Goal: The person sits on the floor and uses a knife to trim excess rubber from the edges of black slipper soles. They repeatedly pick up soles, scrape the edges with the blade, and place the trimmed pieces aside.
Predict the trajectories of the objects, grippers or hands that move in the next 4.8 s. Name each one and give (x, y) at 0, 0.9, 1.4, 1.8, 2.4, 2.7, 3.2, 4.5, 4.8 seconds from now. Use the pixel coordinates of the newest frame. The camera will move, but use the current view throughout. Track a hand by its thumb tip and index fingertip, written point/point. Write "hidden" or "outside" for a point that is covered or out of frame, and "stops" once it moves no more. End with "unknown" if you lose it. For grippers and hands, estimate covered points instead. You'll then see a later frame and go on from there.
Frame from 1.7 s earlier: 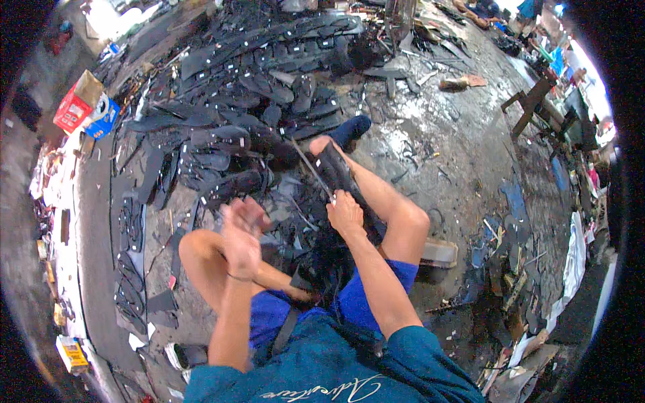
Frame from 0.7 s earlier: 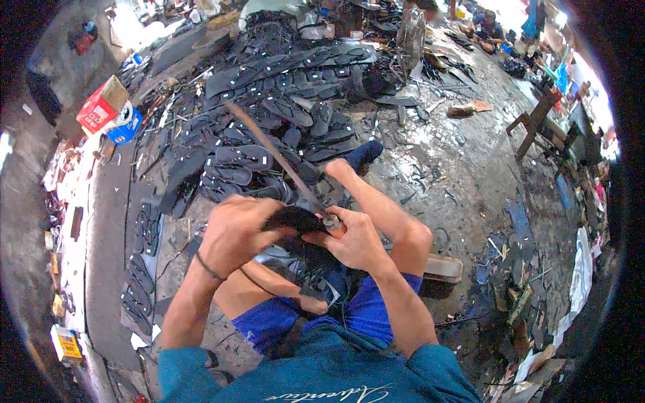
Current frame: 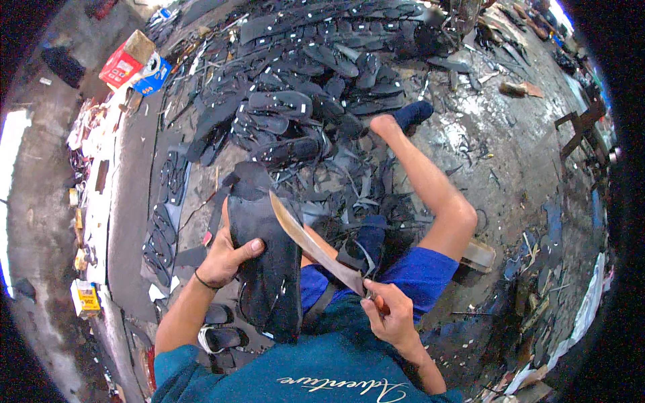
long curved knife: (322, 255) (304, 271) (316, 209) (362, 223) (373, 251) (362, 288) (316, 264) (315, 289) (314, 269)
black rubber flip-flop: (267, 252) (314, 279) (297, 228) (322, 218) (304, 218) (301, 220) (297, 237) (289, 284) (296, 281)
left hand: (262, 241)/(263, 223) (308, 300)/(318, 276) (299, 257)/(329, 245) (331, 215)/(343, 208) (304, 222)/(325, 223) (300, 219)/(324, 217) (291, 248)/(312, 247) (244, 219)/(265, 217) (267, 227)/(265, 220)
right hand: (365, 300)/(370, 282) (377, 289)/(371, 271) (358, 265)/(384, 230) (385, 283)/(396, 270) (394, 304)/(399, 288) (387, 327)/(394, 312) (354, 301)/(357, 287) (356, 330)/(359, 314) (357, 312)/(362, 295)

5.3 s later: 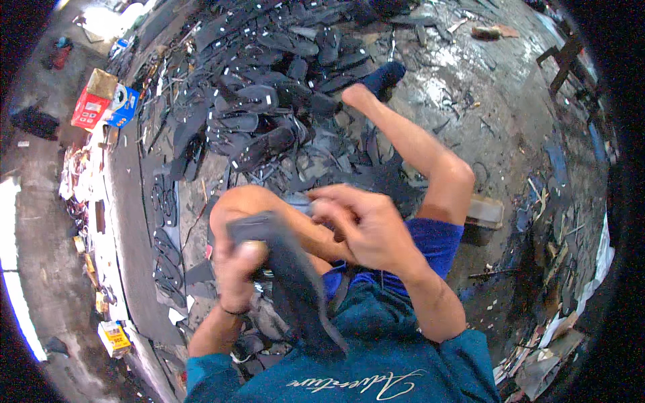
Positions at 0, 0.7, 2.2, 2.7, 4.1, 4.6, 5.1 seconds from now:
long curved knife: (300, 206) (361, 218) (339, 272) (313, 258) (477, 215) hidden hidden
black rubber flip-flop: (290, 282) (287, 188) (293, 258) (293, 265) (242, 115) stops
left hand: (235, 237)/(229, 221) (299, 184)/(312, 180) (313, 288)/(318, 271) (306, 308)/(310, 285) (206, 150)/(204, 149) (267, 55)/(255, 48) (273, 51)/(263, 47)
right hand: (331, 209)/(325, 199) (385, 269)/(393, 252) (377, 307)/(381, 291) (354, 288)/(355, 276) (476, 230)/(489, 225) (365, 47)/(367, 48) (341, 3)/(350, 2)

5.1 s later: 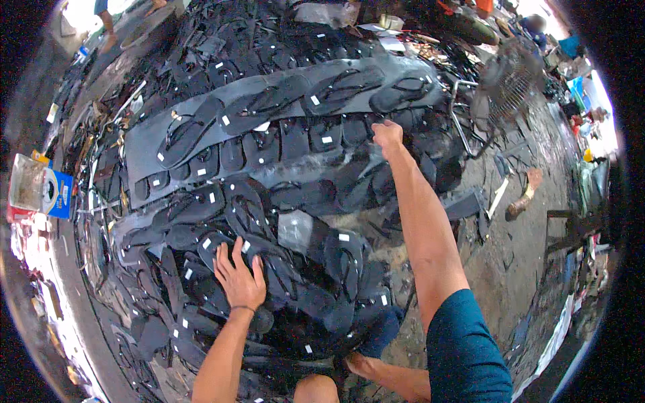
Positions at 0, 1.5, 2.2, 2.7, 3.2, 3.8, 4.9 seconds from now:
wide black rubber sheet with crosswise flip-flops: (274, 146) (359, 259) (409, 303) (409, 401) (361, 384) (366, 366) (414, 356)
narrow rubber strip with lengthwise flip-flops: (282, 98) (321, 213) (277, 301) (358, 333) stops
left hand: (254, 259)/(235, 241) (395, 314)/(402, 311) (437, 385)/(419, 375) outside outside (344, 382)/(328, 377) outside
right hand: (370, 124)/(381, 119) (496, 321)/(476, 310) (520, 396)/(519, 383) outside outside outside/(390, 394) (434, 379)/(432, 373)

